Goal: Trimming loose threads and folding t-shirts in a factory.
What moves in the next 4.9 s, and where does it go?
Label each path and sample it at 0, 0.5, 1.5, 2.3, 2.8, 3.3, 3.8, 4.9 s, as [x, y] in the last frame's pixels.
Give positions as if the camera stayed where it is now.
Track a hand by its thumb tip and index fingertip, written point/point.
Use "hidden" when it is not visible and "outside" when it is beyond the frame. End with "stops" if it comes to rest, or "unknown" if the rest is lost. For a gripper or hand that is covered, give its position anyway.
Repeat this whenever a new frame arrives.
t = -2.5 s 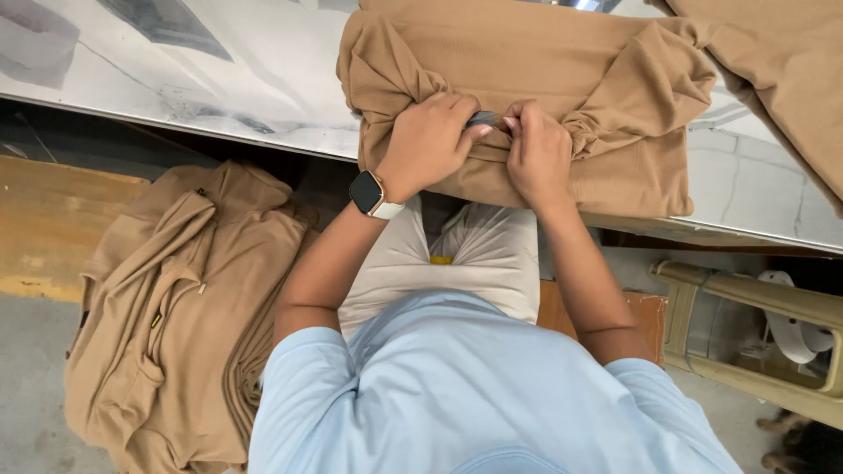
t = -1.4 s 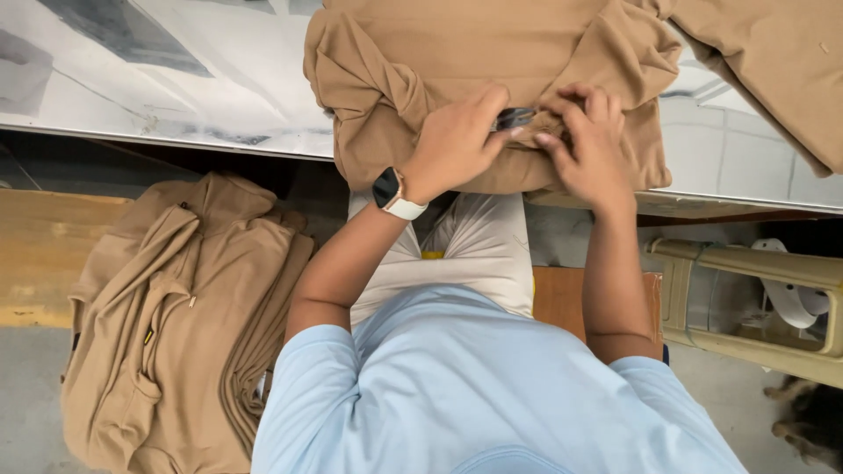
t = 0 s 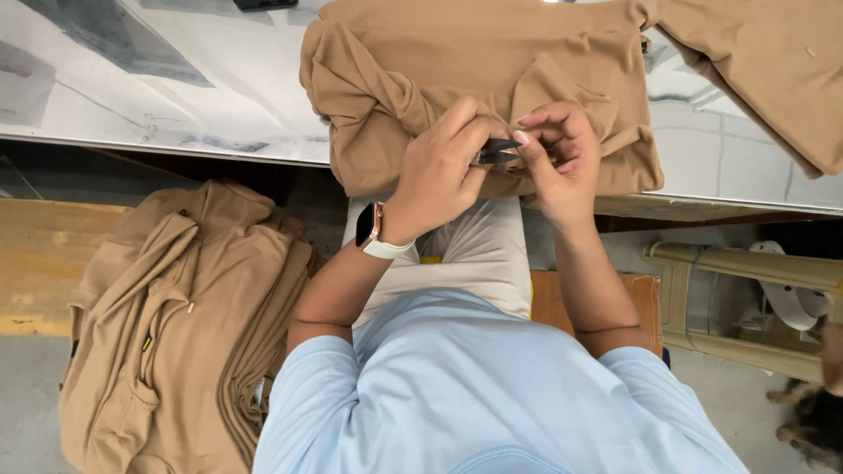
black thread snips: [491, 151] [486, 151] [477, 155] [450, 158] [444, 174] [449, 173] [448, 174] [440, 159]
left hand: [499, 150]/[500, 142] [501, 153]/[495, 144] [490, 162]/[476, 153] [484, 170]/[479, 173] [494, 185]/[499, 179] [490, 196]/[500, 181] [488, 194]/[502, 183] [482, 170]/[479, 161]
right hand: [520, 131]/[526, 117] [516, 130]/[523, 118] [517, 139]/[523, 125] [519, 182]/[539, 143] [514, 192]/[536, 159] [518, 178]/[525, 155] [520, 187]/[528, 165] [496, 189]/[494, 184]

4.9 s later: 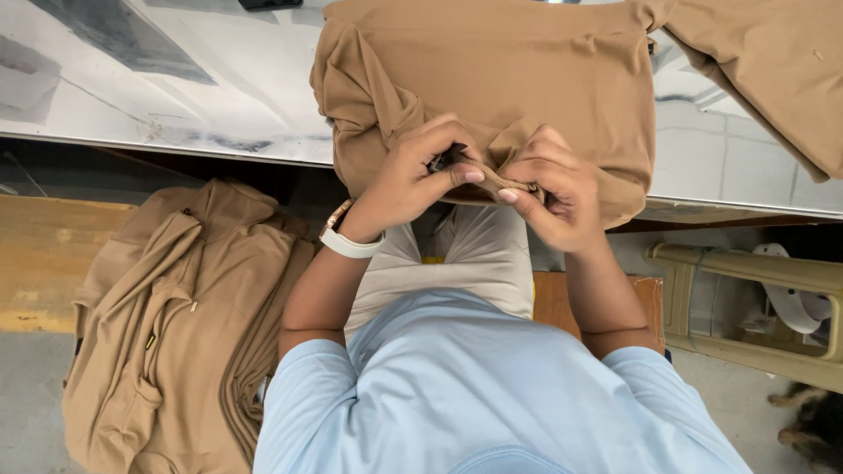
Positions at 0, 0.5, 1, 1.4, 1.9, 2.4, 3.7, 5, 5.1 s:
black thread snips: [444, 159] [445, 151] [488, 185] [444, 131] [471, 156] [471, 159] [470, 167] [478, 163] [478, 163]
left hand: [487, 171]/[483, 162] [481, 154]/[481, 148] [489, 152]/[493, 159] [469, 158]/[444, 104] [481, 166]/[464, 150] [476, 168]/[458, 152] [474, 171]/[462, 168] [477, 167]/[470, 159] [475, 167]/[470, 161]
right hand: [500, 190]/[498, 184] [488, 173]/[493, 172] stops

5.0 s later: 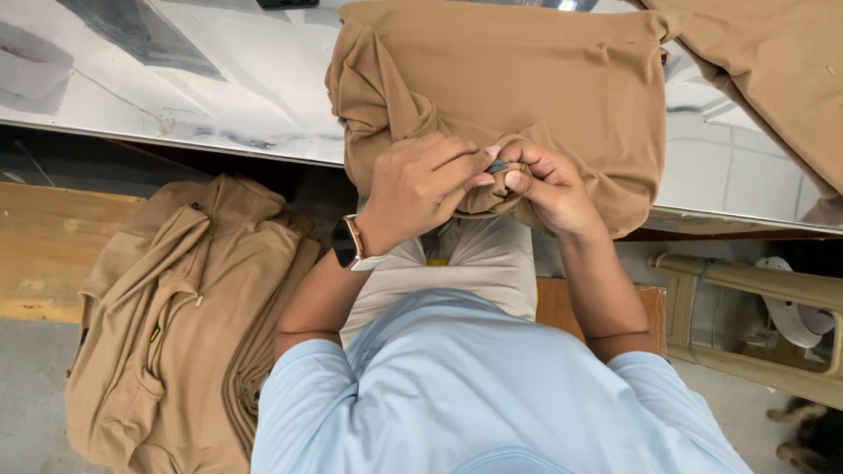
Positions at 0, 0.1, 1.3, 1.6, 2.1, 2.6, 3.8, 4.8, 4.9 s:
black thread snips: [493, 167] [493, 167] [497, 170] [478, 157] [492, 172] [470, 172] [486, 171] stops
left hand: [492, 171]/[485, 163] [490, 171]/[485, 165] [500, 176]/[491, 167] [493, 165]/[496, 146] [501, 178]/[480, 171] [477, 163]/[487, 158] [492, 180]/[487, 158] stops

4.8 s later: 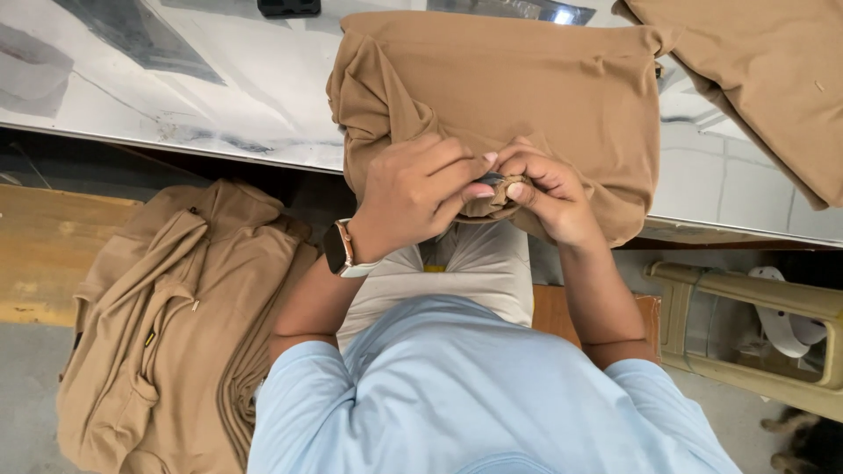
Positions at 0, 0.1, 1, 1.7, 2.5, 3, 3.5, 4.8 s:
black thread snips: [486, 179] [489, 180] [461, 162] [483, 185] [481, 185] [472, 199] [458, 181] [448, 191]
left hand: [495, 185]/[486, 168] [496, 186]/[489, 170] [494, 183]/[487, 147] [465, 177]/[494, 174] [471, 172]/[488, 171] [462, 179]/[485, 182] [438, 176]/[470, 171] [465, 174]/[452, 159]
right hand: [506, 190]/[501, 196] [505, 188]/[498, 195] [503, 192]/[497, 196] [492, 186]/[497, 188] [493, 178]/[497, 181] [492, 189]/[488, 191] stops

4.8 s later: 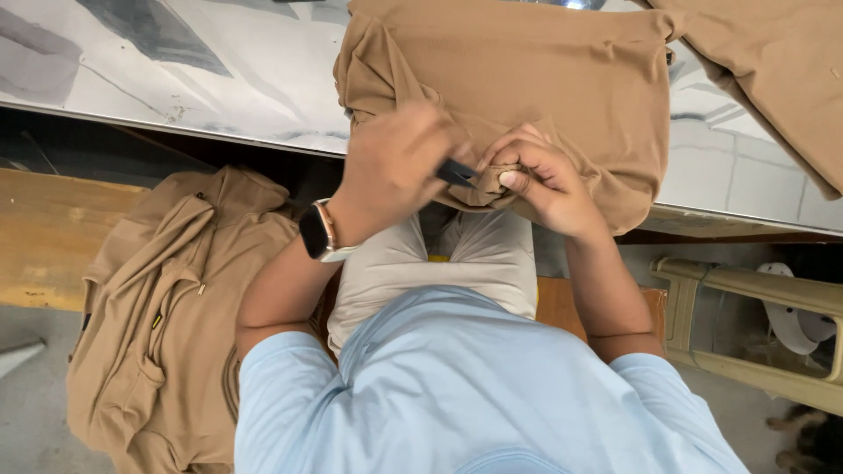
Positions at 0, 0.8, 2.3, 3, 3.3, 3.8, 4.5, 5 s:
black thread snips: [454, 172] [479, 169] [467, 194] [466, 195] [460, 188] [452, 172] stops
left hand: [473, 155]/[459, 140] [485, 179]/[464, 165] [488, 163]/[479, 175] [484, 158]/[474, 172] [484, 158]/[473, 169] [490, 157]/[479, 164] [490, 161]/[480, 161] [490, 173]/[488, 164]
right hand: [496, 173]/[492, 182] [499, 177]/[498, 184] [505, 175]/[509, 170] [514, 172]/[509, 168] [510, 180]/[512, 165] [515, 179]/[511, 171] [504, 188]/[520, 155] [502, 177]/[506, 168]

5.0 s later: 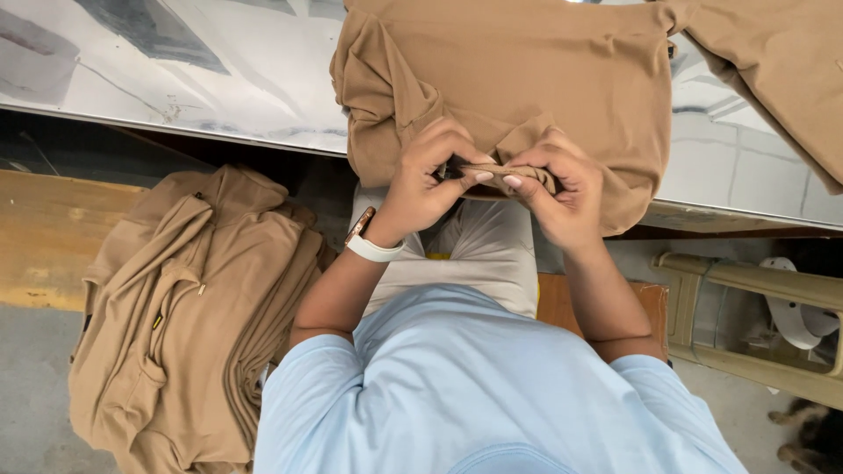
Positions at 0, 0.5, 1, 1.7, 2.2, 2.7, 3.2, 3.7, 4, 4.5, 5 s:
black thread snips: [449, 169] [453, 162] [490, 161] [493, 169] [491, 167] [498, 167] [487, 178] [482, 193] [478, 192] [469, 185] [488, 199]
left hand: [490, 170]/[488, 161] [481, 186]/[473, 135] [499, 175]/[476, 152] [500, 183]/[480, 160] [496, 181]/[474, 160] [504, 178]/[486, 155] [497, 164]/[497, 166] [474, 148]/[479, 176] [478, 142]/[475, 167] [489, 146]/[472, 167] [497, 189]/[495, 168]
right hand: [503, 174]/[506, 164] [513, 164]/[520, 157] [505, 179]/[505, 171] [508, 185]/[504, 179] [508, 187]/[505, 184] [513, 185]/[510, 179] [519, 177]/[529, 150] [523, 163]/[545, 134] [534, 165]/[547, 147] [536, 164]/[532, 160] [518, 163]/[523, 140]

